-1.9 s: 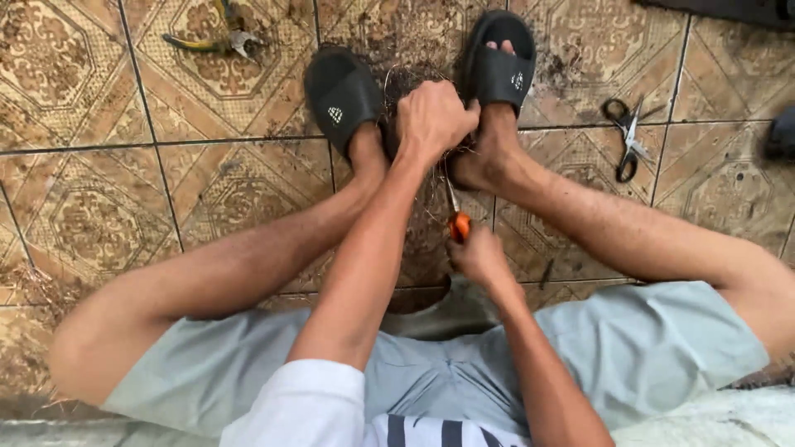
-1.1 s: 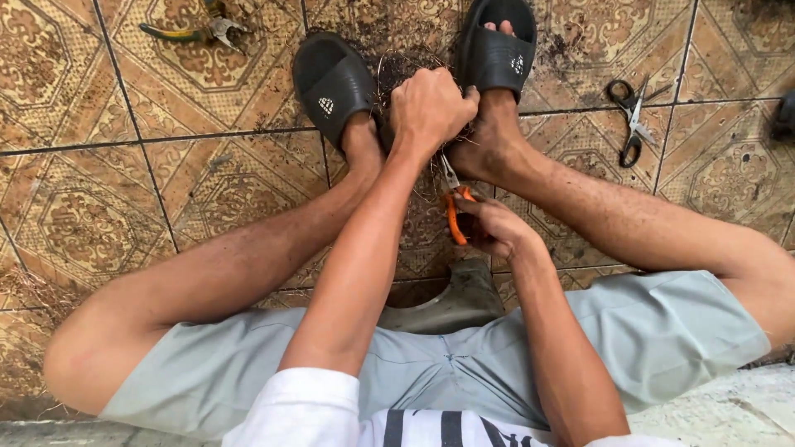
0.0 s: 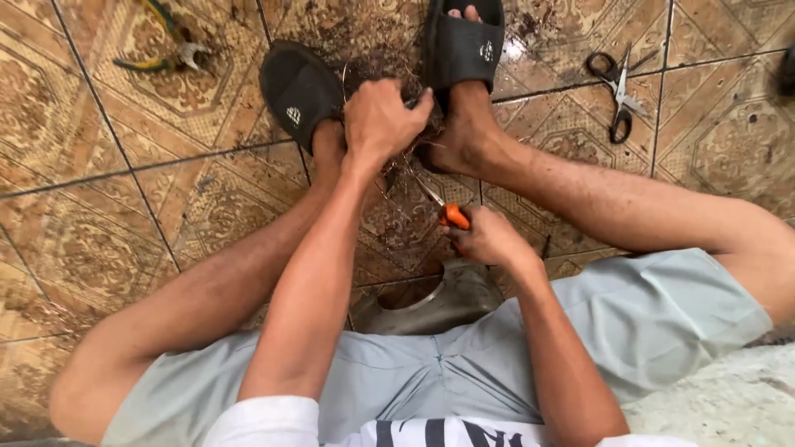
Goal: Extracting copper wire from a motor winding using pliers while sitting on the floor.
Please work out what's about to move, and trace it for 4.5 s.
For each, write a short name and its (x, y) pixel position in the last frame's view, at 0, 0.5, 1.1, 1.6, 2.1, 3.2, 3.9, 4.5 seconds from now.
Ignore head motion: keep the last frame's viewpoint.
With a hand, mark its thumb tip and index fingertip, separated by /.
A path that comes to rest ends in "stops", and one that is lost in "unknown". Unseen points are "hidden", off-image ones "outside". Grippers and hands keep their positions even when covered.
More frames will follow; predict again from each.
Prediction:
orange-handled needle-nose pliers: (448, 212) (461, 192) (451, 185) (426, 158) (419, 156) (421, 176) (433, 171) (432, 172)
left hand: (427, 95)/(398, 99) (424, 102)/(406, 114) (420, 92)/(398, 105) (430, 87)/(404, 99) (431, 86)/(409, 103) (425, 90)/(405, 98) (424, 90)/(404, 105) (423, 90)/(405, 105)
right hand: (450, 236)/(456, 236) (455, 209)/(461, 214) (448, 201)/(446, 197) (430, 165)/(431, 166) (421, 157)/(417, 161) (433, 129)/(429, 76) (436, 177)/(437, 167) (429, 184)/(428, 187)

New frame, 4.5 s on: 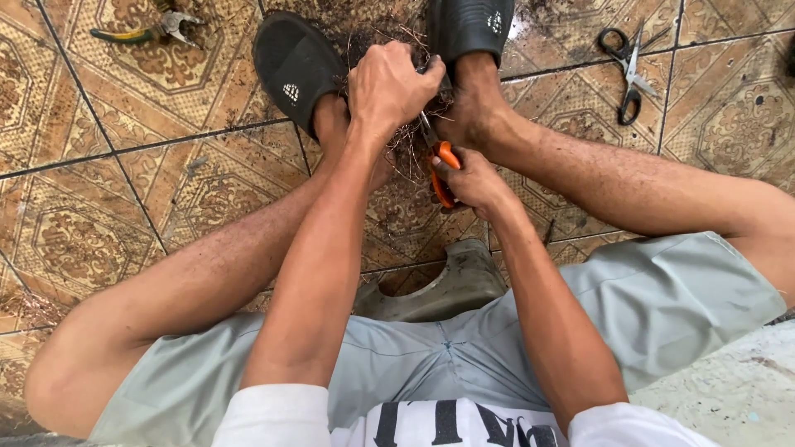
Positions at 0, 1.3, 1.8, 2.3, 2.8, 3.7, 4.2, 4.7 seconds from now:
orange-handled needle-nose pliers: (439, 151) (410, 174) (438, 167) (446, 166) (444, 162) (414, 158) (449, 192) (430, 140)
left hand: (433, 61)/(411, 78) (437, 64)/(410, 75) (434, 60)/(411, 77) (436, 60)/(411, 76) (437, 60)/(412, 79) (447, 68)/(423, 78) (429, 60)/(403, 78) (428, 50)/(407, 49)
right hand: (435, 164)/(433, 167) (394, 194)/(405, 202) (437, 190)/(435, 182) (445, 184)/(446, 177) (440, 179)/(445, 176) (421, 189)/(425, 160) (451, 215)/(454, 195) (431, 149)/(425, 143)

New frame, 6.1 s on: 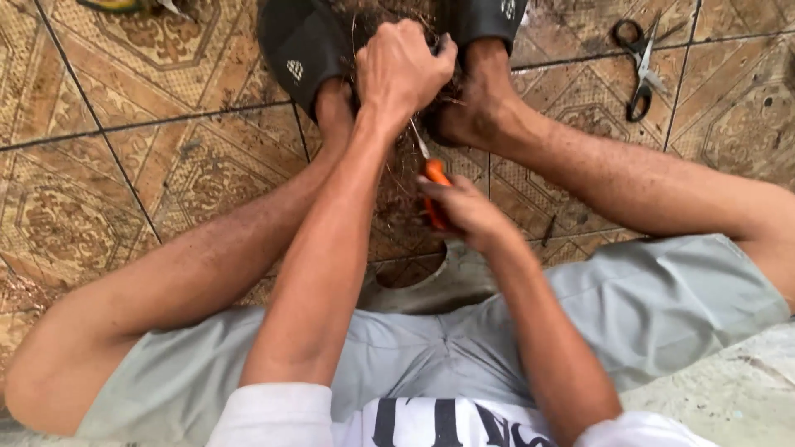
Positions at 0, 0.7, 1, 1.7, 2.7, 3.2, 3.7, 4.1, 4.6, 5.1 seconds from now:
orange-handled needle-nose pliers: (432, 170) (451, 158) (446, 162) (445, 149) (441, 169) (417, 164) (424, 167) (419, 169) (438, 163) (434, 173)
motor core with copper winding: (430, 68) (432, 68) (432, 71) (432, 71) (425, 74) (426, 81) (432, 84) (433, 82) (434, 82) (434, 90)
left hand: (444, 37)/(414, 58) (444, 43)/(418, 67) (443, 43)/(417, 68) (444, 42)/(419, 67) (431, 51)/(411, 77) (434, 51)/(413, 79) (439, 58)/(417, 75) (444, 52)/(422, 73) (444, 59)/(415, 81) (441, 60)/(414, 86)
right hand: (421, 185)/(419, 189) (450, 162)/(439, 168) (450, 167)/(436, 170) (443, 164)/(436, 163) (449, 202)/(441, 169) (421, 198)/(413, 184) (421, 200)/(419, 194) (421, 199)/(422, 184) (439, 181)/(431, 172) (436, 200)/(436, 161)

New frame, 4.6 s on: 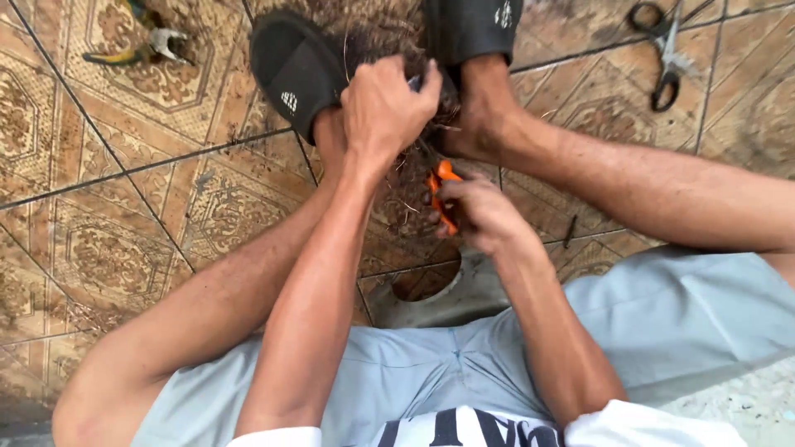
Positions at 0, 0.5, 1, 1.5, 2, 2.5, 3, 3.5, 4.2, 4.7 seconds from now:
orange-handled needle-nose pliers: (440, 176) (439, 185) (454, 162) (452, 161) (399, 256) (448, 163) (440, 153) (435, 170) (445, 165) (443, 177)
left hand: (431, 72)/(405, 98) (429, 73)/(405, 101) (425, 68)/(392, 58) (429, 65)/(398, 65) (433, 56)/(402, 75) (429, 69)/(415, 87) (424, 69)/(408, 98) (423, 64)/(400, 84) (428, 64)/(408, 90) (431, 58)/(405, 78)
right hand: (442, 196)/(434, 186) (443, 212)/(440, 172) (460, 185)/(452, 152) (458, 182)/(449, 153) (419, 267)/(420, 264) (451, 188)/(442, 155) (450, 180)/(435, 146) (434, 193)/(424, 166) (441, 167)/(434, 171) (443, 206)/(442, 191)

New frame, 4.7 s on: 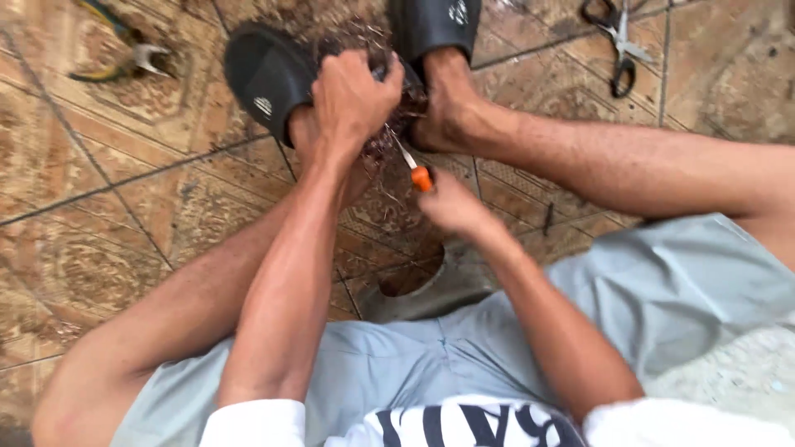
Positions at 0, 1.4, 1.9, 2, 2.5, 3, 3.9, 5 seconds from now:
orange-handled needle-nose pliers: (420, 175) (420, 172) (436, 165) (434, 166) (428, 162) (414, 167) stops
left hand: (394, 61)/(374, 82) (382, 66)/(369, 90) (391, 77)/(377, 100) (390, 78)/(376, 102) (388, 77)/(376, 105) (400, 75)/(367, 106) (400, 74)/(371, 96) (405, 71)/(365, 68)
right hand: (421, 202)/(421, 190) (420, 187)/(427, 181) (427, 178)/(435, 180) (428, 178)/(434, 182) (432, 180)/(439, 185) (411, 159)/(407, 169) (411, 181)/(408, 180) (410, 191)/(415, 186)

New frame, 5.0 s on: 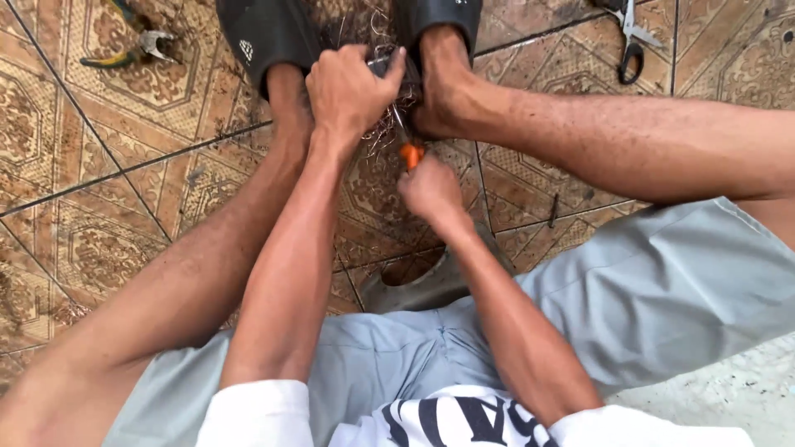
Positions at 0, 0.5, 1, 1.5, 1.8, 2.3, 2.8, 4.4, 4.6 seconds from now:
orange-handled needle-nose pliers: (410, 151) (397, 129) (403, 148) (408, 137) (412, 147) (399, 132) stops
motor core with copper winding: (386, 77) (380, 65) (380, 73) (383, 57) (376, 57) (379, 58) (376, 63) (368, 76) (377, 68)
left hand: (399, 47)/(358, 45) (393, 52)/(363, 66) (389, 45)/(358, 57) (393, 32)/(358, 48) (387, 31)/(356, 50) (383, 32)/(355, 59) (385, 31)/(359, 62) (374, 38)/(354, 52) (378, 36)/(351, 49)
right hand: (407, 174)/(412, 170) (405, 165)/(412, 161) (401, 168)/(402, 170) (413, 168)/(423, 159) (409, 168)/(404, 164) (399, 144)/(395, 152) (398, 146)/(394, 155) (399, 151)/(407, 155) (396, 154)/(399, 166)

